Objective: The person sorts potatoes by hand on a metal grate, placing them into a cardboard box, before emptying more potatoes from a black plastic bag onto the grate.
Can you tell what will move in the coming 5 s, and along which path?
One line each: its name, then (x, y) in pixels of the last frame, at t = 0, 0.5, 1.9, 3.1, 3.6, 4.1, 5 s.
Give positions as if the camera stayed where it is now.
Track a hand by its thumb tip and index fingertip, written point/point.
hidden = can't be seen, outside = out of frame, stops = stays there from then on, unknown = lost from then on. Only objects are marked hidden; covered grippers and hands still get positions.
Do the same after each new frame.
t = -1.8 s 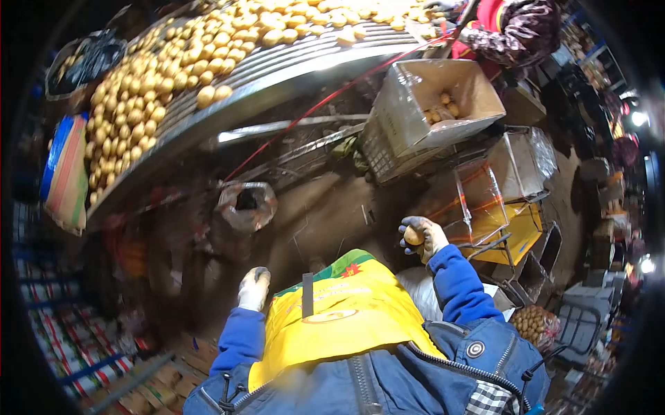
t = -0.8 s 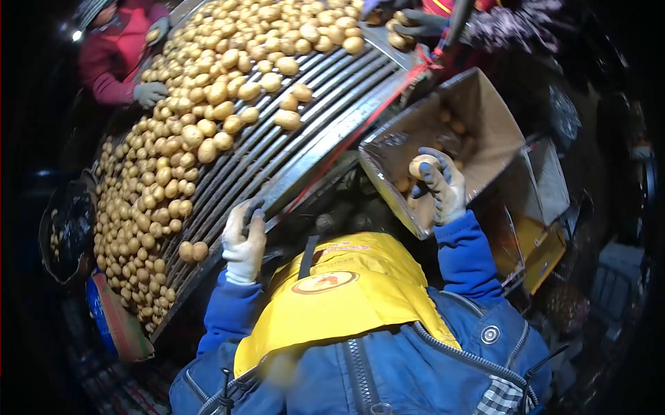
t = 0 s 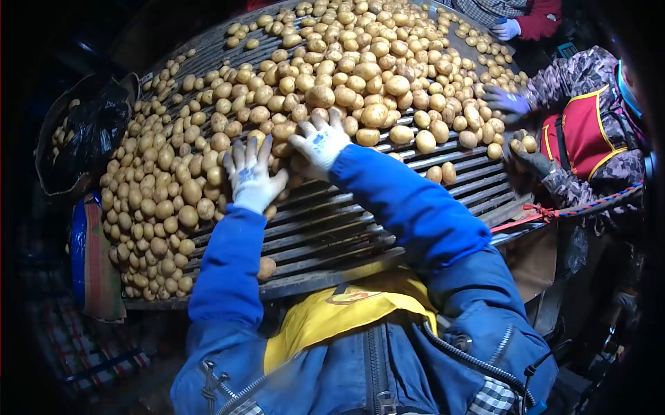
pair of potatoes: hidden hidden hidden hidden (494, 242) (511, 351) hidden
left hand: (279, 172)/(265, 138) (394, 190)/(388, 165) (377, 167)/(384, 135) (399, 193)/(401, 177) (408, 204)/(418, 189) (416, 226)/(429, 207) (388, 244)/(397, 201)
right hand: (298, 169)/(294, 138) (408, 172)/(402, 150) (413, 209)/(417, 175) (446, 210)/(437, 194) (515, 240)/(491, 221) (521, 348)/(521, 346) (418, 223)/(415, 201)

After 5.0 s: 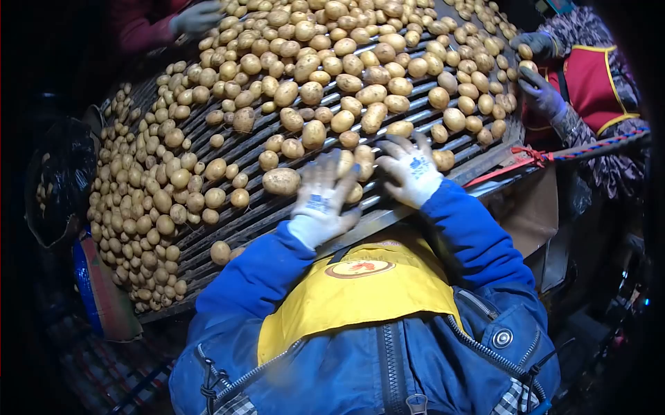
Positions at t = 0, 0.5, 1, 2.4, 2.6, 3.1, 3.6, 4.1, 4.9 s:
large oval potato: (282, 182) (309, 180) (334, 178) (284, 156) (292, 154) (322, 141) (366, 152) (512, 205) hidden
pair of potatoes: hidden hidden hidden hidden hidden (395, 100) (390, 181) (501, 226) hidden
left hand: (356, 212)/(355, 165) (303, 198)/(288, 167) (334, 200)/(318, 154) (254, 137)/(287, 128) (263, 135)/(298, 127) (292, 124)/(328, 122) (339, 163)/(375, 138) (386, 155)/(395, 148) (350, 153)/(344, 129)
right hand: (387, 184)/(379, 161) (390, 115)/(390, 86) (380, 156)/(371, 138) (434, 69)/(422, 48) (429, 83)/(420, 55) (433, 93)/(391, 74) (376, 159)/(371, 139) (512, 213)/(510, 192) (525, 228)/(535, 217)

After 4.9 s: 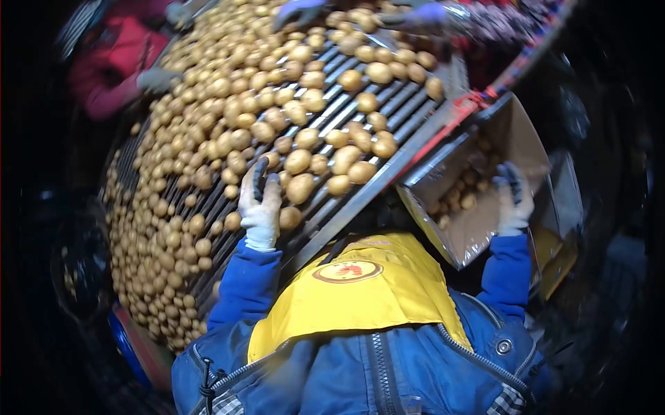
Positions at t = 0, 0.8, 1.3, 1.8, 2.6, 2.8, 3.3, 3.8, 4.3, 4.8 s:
long blemished potato: hidden hidden hidden hidden (262, 165) (269, 164) (239, 162) (264, 163) (528, 208) hidden
brownish oval potato: hidden hidden hidden hidden hidden hidden (241, 196) (253, 207) (272, 184) (286, 175)
left hand: (274, 179)/(264, 160) (228, 181)/(214, 166) (264, 181)/(258, 162) (231, 179)/(231, 170) (264, 185)/(258, 160) (272, 185)/(265, 159) (229, 170)/(248, 160) (230, 174)/(264, 169) (261, 172)/(279, 159) (255, 160)/(288, 147)
right hand: (501, 181)/(508, 164) (228, 162)/(219, 151) (305, 130)/(297, 113) (220, 92)/(218, 68) (319, 138)/(307, 110) (307, 179)/(290, 151) (306, 140)/(297, 121) (254, 157)/(256, 144) (542, 187)/(528, 183) (543, 220)/(544, 219)

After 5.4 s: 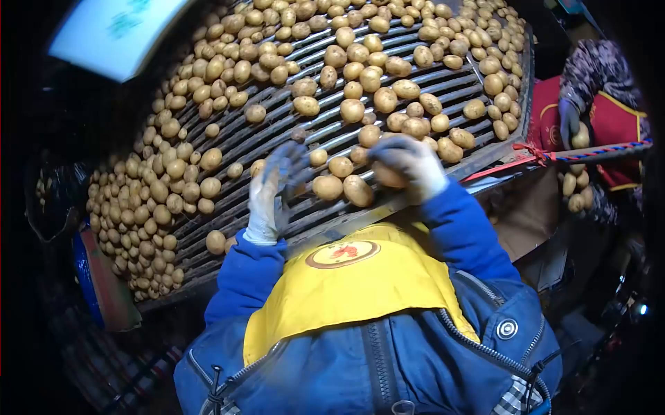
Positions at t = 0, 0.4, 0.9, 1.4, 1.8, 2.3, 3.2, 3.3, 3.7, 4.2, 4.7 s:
pale round potato: hidden hidden hidden hidden hidden hidden hidden hidden hidden (316, 50) (367, 95)
left hand: (278, 162)/(292, 146) (276, 172)/(264, 146) (328, 176)/(321, 145) (169, 151)/(156, 160) (219, 142)/(211, 129) (134, 227)/(137, 228) (319, 103)/(311, 83) (311, 123)/(301, 100) (327, 132)/(313, 93) (317, 148)/(313, 123) (325, 65)/(320, 43)
right hand: (384, 162)/(374, 156) (490, 183)/(488, 171) (369, 155)/(354, 134) (369, 130)/(360, 109) (362, 128)/(352, 107) (354, 126)/(345, 102) (390, 94)/(391, 78) (385, 110)/(385, 87) (331, 142)/(322, 103) (338, 76)/(331, 61) (365, 103)/(361, 78)

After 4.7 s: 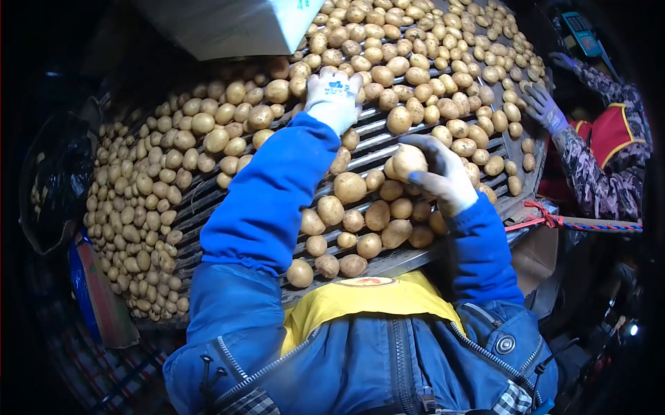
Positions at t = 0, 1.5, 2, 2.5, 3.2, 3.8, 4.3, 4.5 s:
oval yellow potato: hidden hidden (371, 182) (484, 215) hidden hidden hidden hidden
large round potato: hidden hidden (312, 254) (312, 254) (310, 262) (352, 255) hidden hidden
large yellow potato: hidden hidden hidden hidden hidden (251, 159) (257, 149) (255, 135)
left hand: (358, 110)/(354, 83) (324, 274)/(303, 226) (297, 214)/(278, 184) (253, 243)/(228, 228) (332, 275)/(298, 234) (264, 231)/(234, 207) (291, 194)/(283, 162) (277, 191)/(259, 161)
right hand: (408, 176)/(402, 140) (417, 221)/(400, 194) (392, 192)/(380, 161) (489, 212)/(478, 188) (340, 280)/(328, 243) (357, 235)/(339, 228) (303, 157)/(285, 134) (269, 135)/(265, 125)

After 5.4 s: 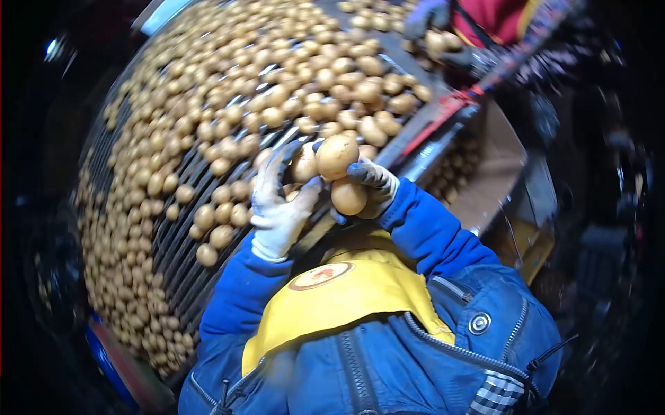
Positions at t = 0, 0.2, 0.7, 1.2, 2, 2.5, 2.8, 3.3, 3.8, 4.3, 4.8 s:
large round potato: (349, 195) (451, 200) hidden hidden hidden hidden hidden hidden hidden hidden hidden
large yellow potato: (337, 157) (471, 165) (515, 219) (516, 263) hidden hidden hidden hidden hidden hidden hidden
pale oval potato: (304, 163) (432, 164) hidden hidden hidden hidden hidden hidden hidden hidden hidden
left hand: (312, 184)/(294, 146) (368, 191)/(361, 152) (352, 181)/(356, 157) (357, 184)/(364, 161) (350, 196)/(356, 169) (219, 277)/(190, 271) (278, 232)/(247, 200) (182, 188)/(163, 173) (137, 168)/(126, 167) (266, 133)/(258, 107) (267, 148)/(254, 119)
right hand: (360, 169)/(315, 163) (469, 183)/(440, 165) (496, 227)/(505, 209) (501, 262)/(518, 260) (512, 190)/(505, 181) (282, 250)/(261, 245) (311, 205)/(295, 200) (312, 118)/(293, 107) (327, 188)/(315, 164) (301, 177)/(284, 154) (275, 116)/(257, 96)

